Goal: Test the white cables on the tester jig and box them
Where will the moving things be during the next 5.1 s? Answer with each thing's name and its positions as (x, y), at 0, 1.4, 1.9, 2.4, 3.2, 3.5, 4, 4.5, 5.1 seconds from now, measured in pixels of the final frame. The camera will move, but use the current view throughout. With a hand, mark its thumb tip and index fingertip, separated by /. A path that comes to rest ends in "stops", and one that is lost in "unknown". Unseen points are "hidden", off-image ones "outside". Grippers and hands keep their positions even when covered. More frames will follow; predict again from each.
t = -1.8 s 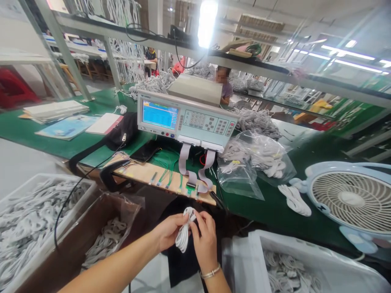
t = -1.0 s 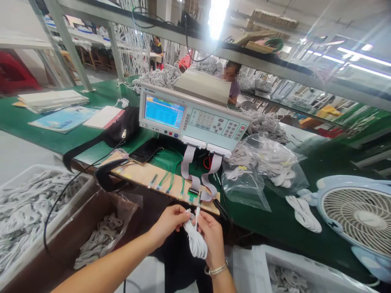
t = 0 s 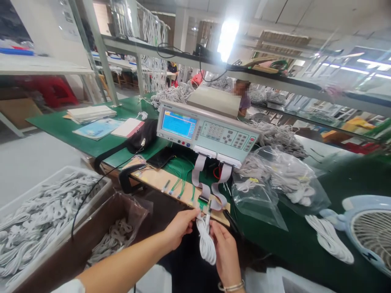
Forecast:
coiled white cable: hidden hidden hidden outside outside (197, 263) (196, 262) (201, 258) (199, 247)
coiled white cable: hidden hidden hidden outside outside outside outside (214, 282) (206, 263)

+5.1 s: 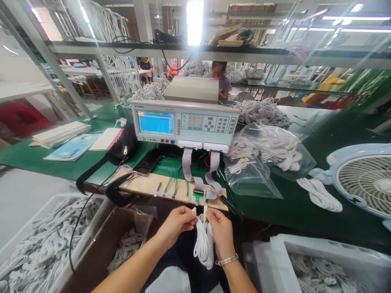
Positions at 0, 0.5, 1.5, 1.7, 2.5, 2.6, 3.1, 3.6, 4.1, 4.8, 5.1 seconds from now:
coiled white cable: (200, 238) (197, 232) (186, 249) (161, 266) hidden hidden hidden hidden hidden hidden hidden
coiled white cable: (209, 252) (215, 265) (205, 260) (202, 273) (192, 244) (193, 243) (199, 244) (205, 231) (204, 227) (203, 227) (202, 225)
left hand: (196, 212)/(194, 216) (198, 209)/(197, 215) (193, 214)/(201, 218) (181, 232)/(183, 236) (201, 241)/(203, 232) (202, 245)/(203, 231) (200, 227)/(203, 226) (198, 218)/(199, 220) (198, 215)/(194, 218) (197, 210)/(196, 215) (196, 207)/(199, 211)
right hand: (207, 210)/(204, 212) (212, 216)/(210, 214) (193, 225)/(195, 234) (186, 230)/(185, 231) (200, 228)/(201, 228) (200, 231)/(200, 228) (206, 229)/(204, 224) (204, 212)/(202, 211) (207, 210)/(203, 206) (207, 217)/(205, 212) (206, 212)/(204, 212)

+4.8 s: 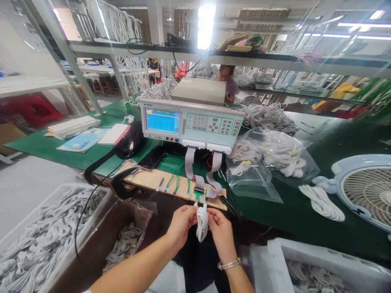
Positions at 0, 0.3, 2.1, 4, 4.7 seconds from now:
coiled white cable: hidden hidden hidden (227, 251) (220, 260)
right hand: (206, 214)/(205, 210) (205, 210)/(203, 210) outside (233, 275)/(229, 258) (213, 228)/(210, 230)

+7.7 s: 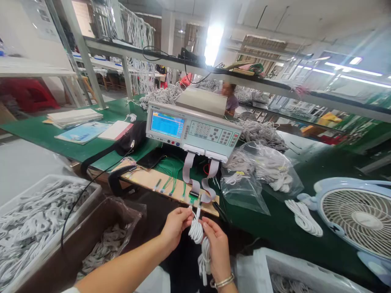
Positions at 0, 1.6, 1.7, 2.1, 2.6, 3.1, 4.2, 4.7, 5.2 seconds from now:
coiled white cable: (205, 259) (186, 231) (184, 224) (183, 237) (191, 244) (194, 235) (195, 226) (193, 220) (192, 222)
left hand: (191, 208)/(190, 214) (177, 232)/(175, 243) (184, 226)/(183, 235) (190, 219)/(194, 228) (199, 233)/(195, 229) (193, 215)/(191, 220) (192, 209)/(190, 216) (192, 201)/(196, 210) (192, 201)/(195, 210)
right hand: (204, 222)/(202, 217) (163, 245)/(160, 247) (165, 245)/(160, 246) (197, 226)/(196, 220) (200, 227)/(199, 222) (196, 216)/(195, 217) (203, 224)/(199, 221) (200, 210)/(195, 211) (195, 210)/(197, 210)

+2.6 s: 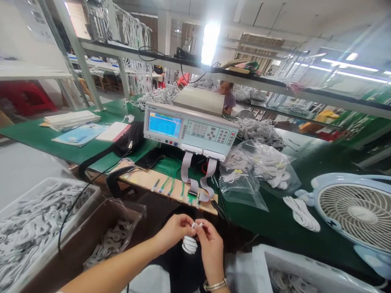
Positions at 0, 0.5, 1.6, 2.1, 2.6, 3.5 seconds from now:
coiled white cable: (190, 243) (192, 234) (194, 225) (191, 220) (191, 221) (188, 223)
left hand: (197, 231)/(194, 228) (192, 214)/(190, 219) (191, 208)/(189, 215) (190, 200)/(195, 209) (189, 200)/(194, 209) (187, 206)/(193, 219)
right hand: (198, 226)/(197, 221) (195, 215)/(193, 216) (201, 223)/(198, 220) (198, 209)/(193, 210) (194, 209)/(195, 209) (197, 210)/(194, 212)

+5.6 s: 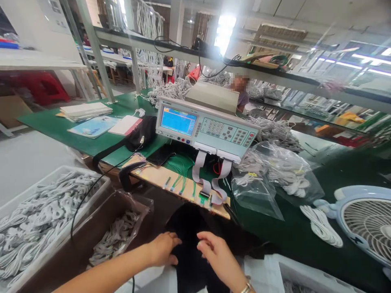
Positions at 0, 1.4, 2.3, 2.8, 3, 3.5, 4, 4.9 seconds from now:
coiled white cable: hidden outside (201, 256) (203, 259) (201, 255) (211, 244) (205, 236) (204, 232)
left hand: (179, 268)/(186, 247) (207, 280)/(212, 263) (208, 254)/(213, 241) (211, 237)/(212, 230) (209, 231)/(207, 230) (203, 217)/(200, 221) (202, 212)/(197, 217) (203, 202)/(208, 213)
right hand: (204, 243)/(199, 236) outside/(295, 286) (215, 243)/(212, 237) (218, 237)/(213, 236) (214, 238)/(209, 232) (211, 217)/(207, 218) (212, 213)/(208, 215) (214, 214)/(211, 219)

